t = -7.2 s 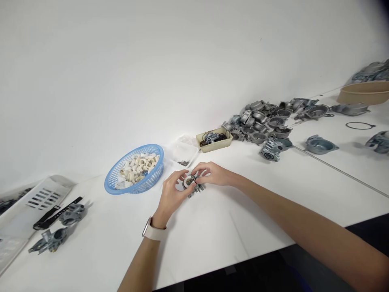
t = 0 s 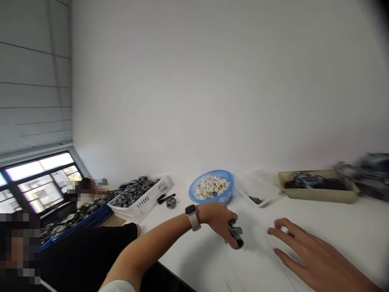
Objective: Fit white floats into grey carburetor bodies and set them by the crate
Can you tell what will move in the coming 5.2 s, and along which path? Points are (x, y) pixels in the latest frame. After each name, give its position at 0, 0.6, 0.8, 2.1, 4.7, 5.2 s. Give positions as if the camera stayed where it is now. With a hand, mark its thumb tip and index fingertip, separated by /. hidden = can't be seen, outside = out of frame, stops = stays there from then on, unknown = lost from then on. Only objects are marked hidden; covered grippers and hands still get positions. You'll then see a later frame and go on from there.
grey carburetor body: (235, 234) (243, 242) (244, 242) (236, 238) (240, 237) (240, 235)
left hand: (239, 251)/(231, 228) (260, 254)/(239, 239) (262, 251)/(244, 236) (238, 242)/(249, 231) (248, 250)/(245, 226) (246, 249)/(240, 231)

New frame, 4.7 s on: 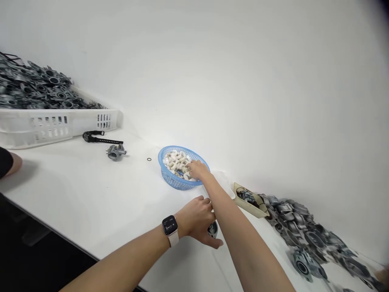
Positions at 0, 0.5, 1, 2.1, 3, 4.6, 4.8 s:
white plastic float: hidden hidden (224, 193) (230, 214) (212, 220) (210, 221) (210, 222)
left hand: (223, 247)/(219, 221) (217, 243)/(210, 222) (214, 224)/(217, 210) (212, 214)/(214, 209) (207, 238)/(203, 218) (213, 237)/(210, 219) (213, 237)/(209, 219)
right hand: (192, 170)/(186, 166) (191, 172)/(188, 170) (227, 197)/(225, 191) (230, 218)/(228, 212) (214, 227)/(211, 220) (219, 200)/(216, 192) (220, 200)/(216, 193)

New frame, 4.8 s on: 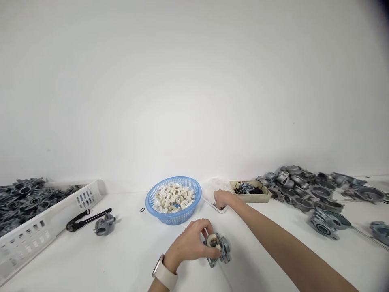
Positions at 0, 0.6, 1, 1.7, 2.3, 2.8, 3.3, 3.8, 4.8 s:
right hand: (222, 209)/(218, 203) (222, 209)/(219, 207) (221, 209)/(220, 207) (222, 200)/(216, 197) (220, 229)/(220, 227) (217, 230)/(217, 231) (219, 231)/(218, 231) (222, 235)/(215, 232) (223, 248)/(217, 236)

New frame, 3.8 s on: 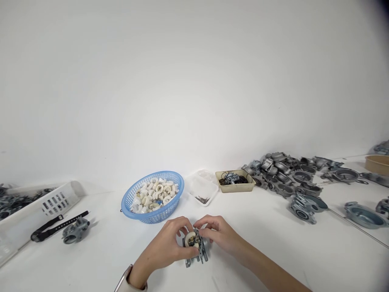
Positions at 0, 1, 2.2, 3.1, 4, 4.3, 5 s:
left hand: (196, 253)/(192, 238) (197, 256)/(192, 236) (201, 262)/(200, 233) (200, 253)/(192, 235) (200, 253)/(193, 235) (200, 253)/(193, 235) (203, 259)/(200, 235)
right hand: (200, 231)/(193, 228) (199, 245)/(195, 233) (200, 242)/(196, 235) (201, 242)/(197, 235) (200, 242)/(197, 233) (201, 243)/(197, 234) (202, 237)/(200, 231)

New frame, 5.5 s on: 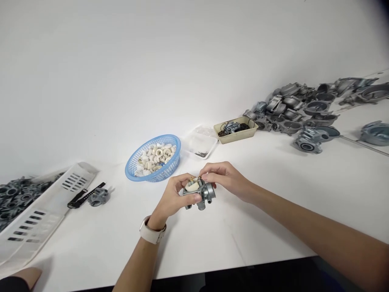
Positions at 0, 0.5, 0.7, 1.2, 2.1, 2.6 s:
grey carburetor body: (198, 192) (198, 192) (200, 189) (201, 189) (207, 186) (207, 185)
white plastic float: (193, 186) (192, 187) (195, 186) (197, 189) (204, 184) (205, 183)
left hand: (203, 195)/(200, 188) (204, 200)/(200, 186) (209, 199)/(199, 178) (211, 197)/(199, 176) (215, 193)/(206, 178) (213, 193)/(208, 181)
right hand: (202, 175)/(201, 180) (203, 176)/(202, 183) (205, 179)/(201, 179) (207, 185)/(200, 179) (215, 169)/(206, 169) (214, 196)/(199, 178)

